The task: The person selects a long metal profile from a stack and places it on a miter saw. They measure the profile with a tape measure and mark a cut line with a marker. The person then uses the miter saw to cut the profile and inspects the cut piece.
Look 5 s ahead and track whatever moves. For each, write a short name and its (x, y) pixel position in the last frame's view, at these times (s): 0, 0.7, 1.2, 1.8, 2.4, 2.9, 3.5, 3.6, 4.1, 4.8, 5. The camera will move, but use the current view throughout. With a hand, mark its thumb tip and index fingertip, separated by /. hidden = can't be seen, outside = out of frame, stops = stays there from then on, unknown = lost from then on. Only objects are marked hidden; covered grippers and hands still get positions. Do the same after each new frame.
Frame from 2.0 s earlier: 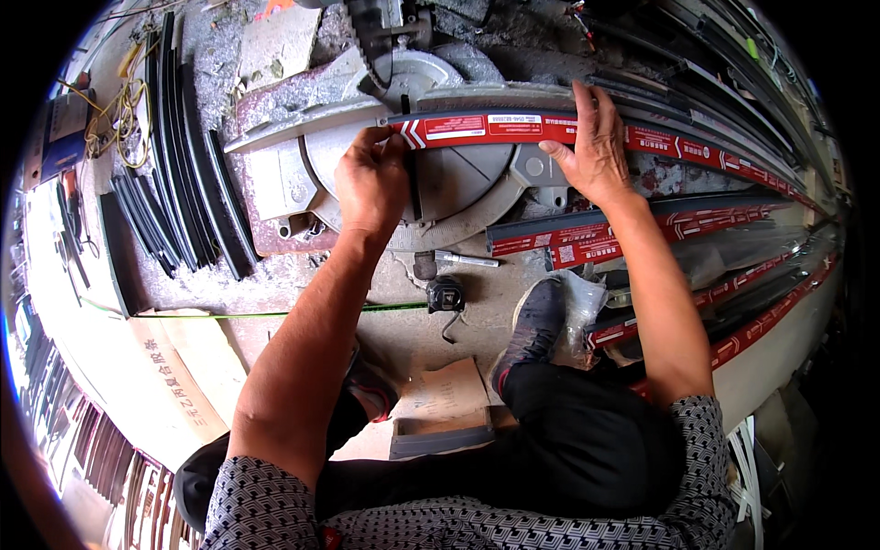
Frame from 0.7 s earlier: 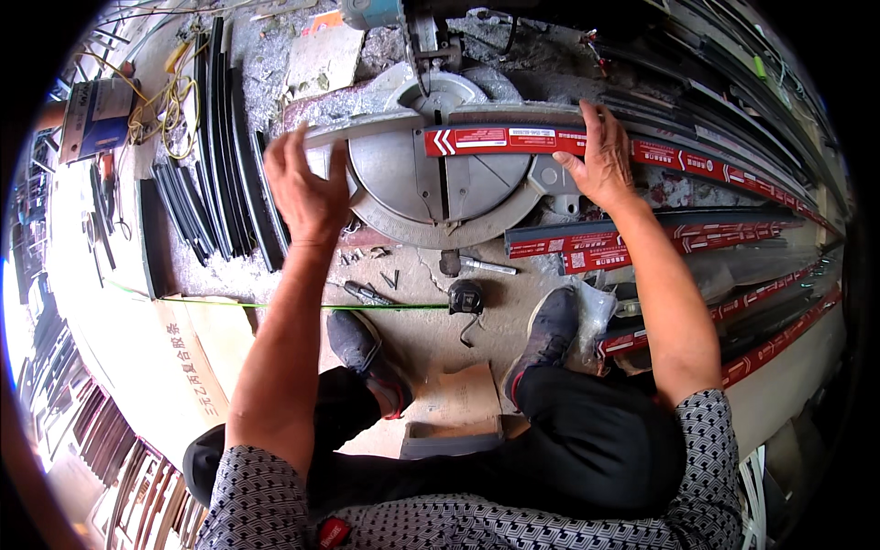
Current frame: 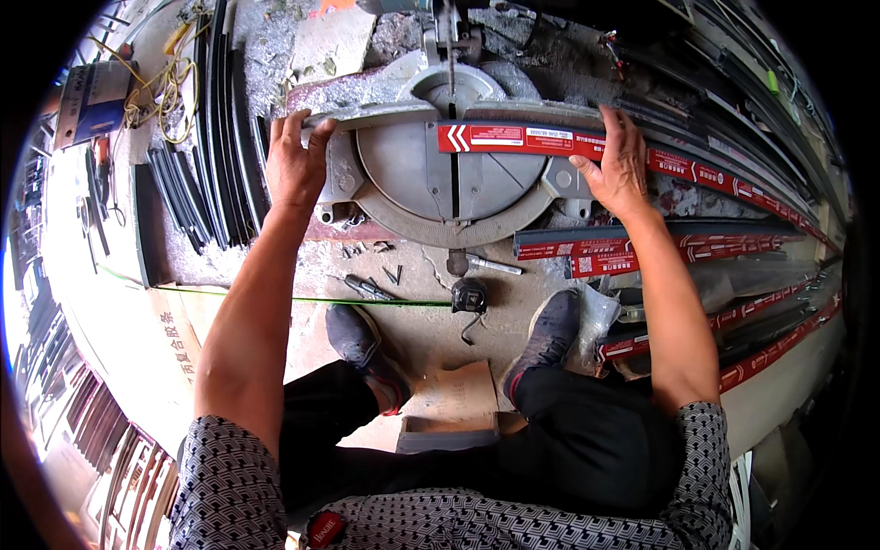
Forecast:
miter saw head with teal handle: (443, 11) (443, 11) (443, 11) (443, 11) (443, 11) (443, 11) (443, 11) (443, 11) (443, 11) outside outside
left hand: (335, 120)/(308, 114) (342, 117)/(313, 107) (332, 120)/(308, 113) (331, 120)/(308, 113) (333, 113)/(304, 107) (332, 119)/(303, 113) (317, 117)/(296, 107) (278, 94)/(266, 93) unknown
right hand: (573, 156)/(604, 105) (576, 156)/(608, 105) (574, 154)/(605, 104) (571, 153)/(602, 106) (569, 153)/(602, 105) (568, 154)/(601, 106) (567, 154)/(598, 106) (564, 153)/(594, 104) (562, 153)/(591, 111) (557, 149)/(586, 104) (557, 149)/(587, 104)

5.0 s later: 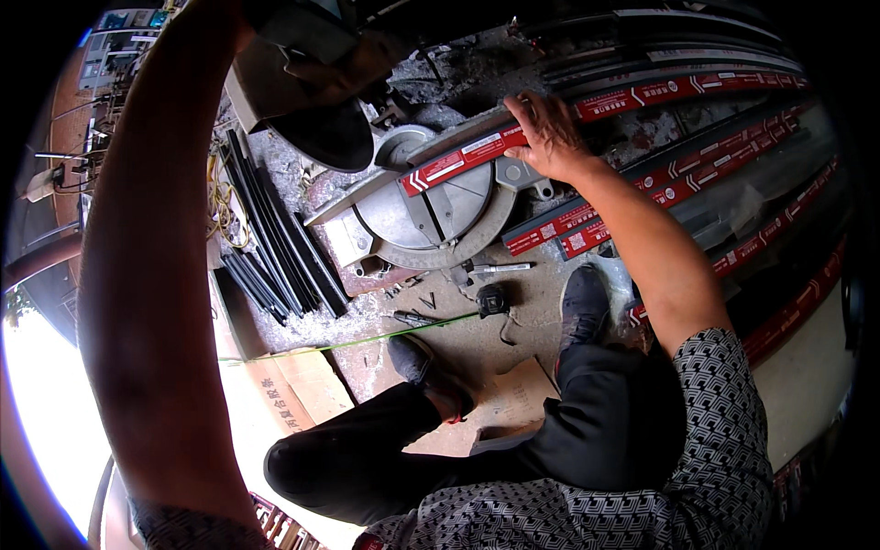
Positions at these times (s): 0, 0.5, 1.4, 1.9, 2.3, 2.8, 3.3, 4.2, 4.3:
miter saw head with teal handle: (309, 69) (345, 105) (383, 155) (387, 165) (387, 165) (392, 171) stops
left hand: outside outside/(316, 11) (398, 142)/(355, 128) (410, 172)/(352, 152) (415, 179)/(356, 158) (423, 188)/(363, 167) (421, 191)/(376, 171) (423, 192)/(368, 169) (423, 192)/(368, 169)

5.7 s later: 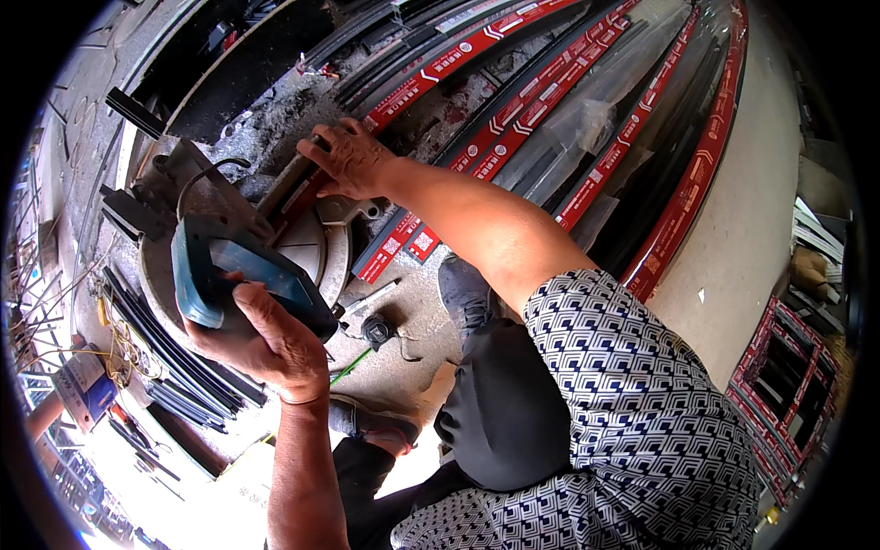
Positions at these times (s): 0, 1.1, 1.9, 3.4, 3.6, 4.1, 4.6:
miter saw head with teal handle: (231, 264) (246, 267) (250, 273) (128, 229) (132, 218) (130, 217) (146, 248)
left hand: (241, 285)/(198, 287) (270, 292)/(217, 295) (281, 295)/(225, 297) (60, 135)/(79, 136) (67, 111)/(80, 115) (69, 97)/(75, 104) (32, 217)/(34, 208)
right hand: (319, 192)/(301, 147) (321, 190)/(301, 146) (320, 191)/(300, 146) (323, 184)/(299, 142) (330, 183)/(305, 139) (331, 179)/(307, 138) unknown

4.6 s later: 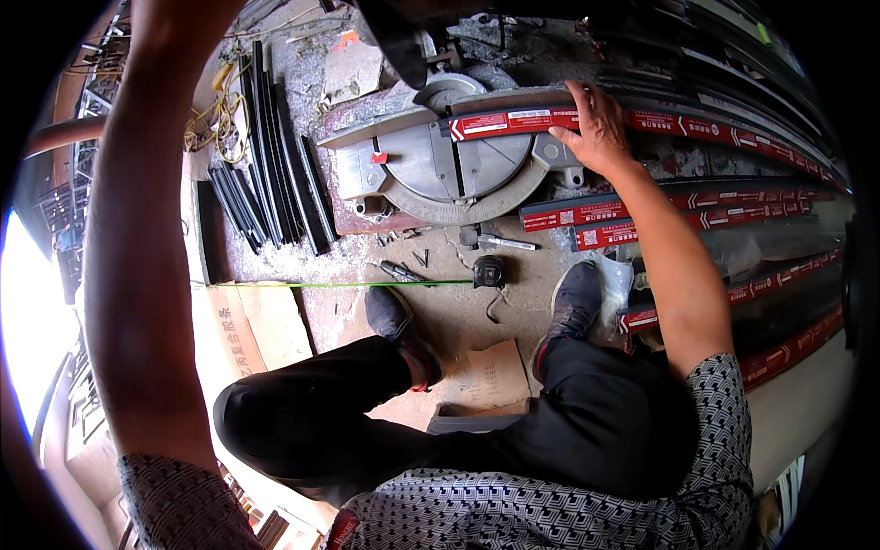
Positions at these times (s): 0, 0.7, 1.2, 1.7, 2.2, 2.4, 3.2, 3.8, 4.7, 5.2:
miter saw head with teal handle: (399, 21) (343, 32) stops
small gray and red profile piece: (380, 157) (380, 157) (380, 157) (380, 157) (375, 153) (375, 154) (437, 241) (454, 296) (459, 292) (462, 294)

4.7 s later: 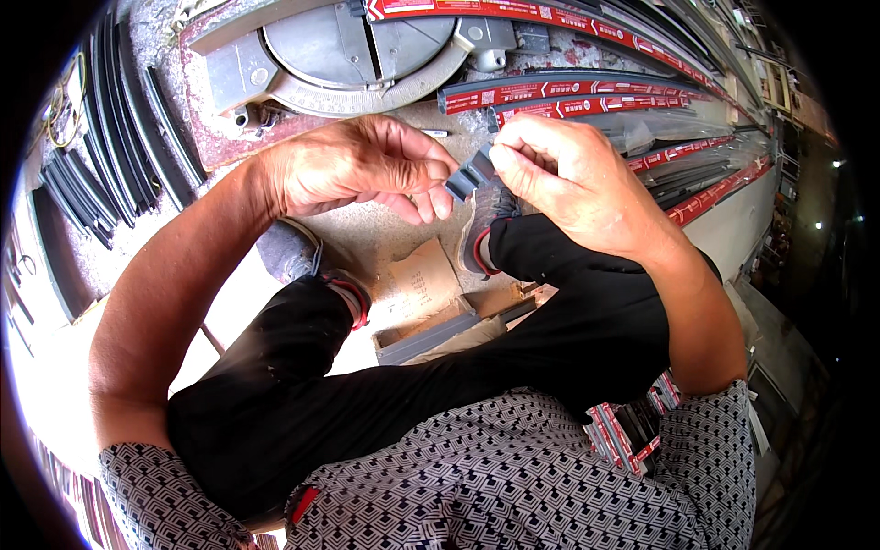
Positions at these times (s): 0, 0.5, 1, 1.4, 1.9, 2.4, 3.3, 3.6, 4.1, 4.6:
small gray and red profile piece: (472, 173) (476, 175) (476, 169) (485, 166) (480, 166) (486, 172) (495, 184) stops
left hand: (437, 176)/(460, 178) (439, 183)/(463, 182) (438, 187)/(464, 173) (452, 179)/(467, 171) (443, 178)/(461, 167) (364, 120)/(365, 118) (335, 40)/(354, 5) (337, 43)/(352, 16) (344, 49)/(344, 25) (356, 37)/(349, 30)
right hand: (501, 161)/(516, 171) (502, 159)/(514, 170) (504, 172)/(524, 196) (512, 170)/(538, 197) (506, 169)/(535, 196) (521, 172)/(545, 180) (528, 178)/(552, 188) stops

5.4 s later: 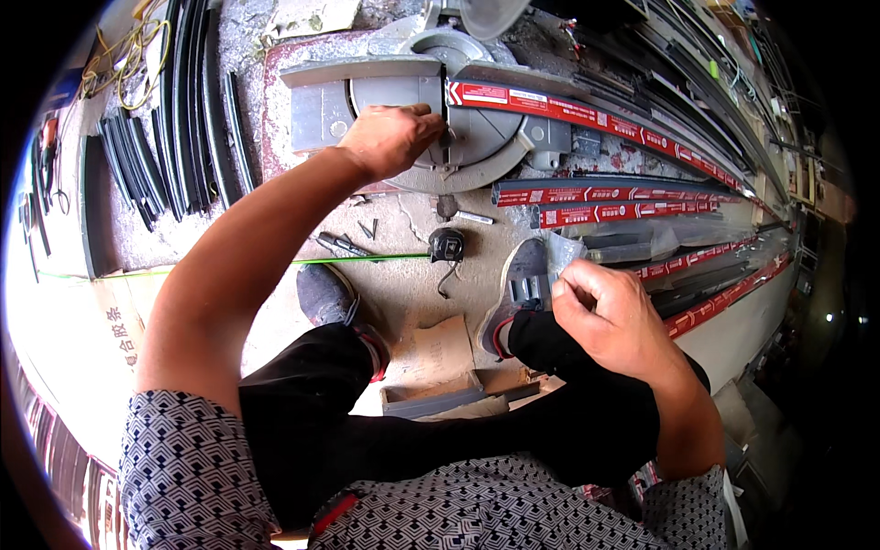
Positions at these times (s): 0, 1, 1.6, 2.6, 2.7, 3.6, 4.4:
small gray and red profile piece: (529, 287) (555, 362) (569, 400) (569, 376) (567, 374) (530, 393) (533, 310)
small gray and red profile piece: (448, 133) (531, 449) (578, 503) (569, 505) (568, 500) (570, 481) (566, 329)
left hand: (434, 136)/(431, 130) (452, 379)/(459, 333) (501, 413)/(503, 387) (441, 408)/(516, 422) (440, 406)/(514, 419) (475, 434)/(516, 408) (493, 407)/(497, 403)
right hand: (562, 290)/(575, 297) (600, 370)/(603, 362) (604, 401)/(602, 396) (598, 378)/(600, 373) (594, 379)/(597, 373) (547, 371)/(523, 365) (529, 299)/(517, 291)

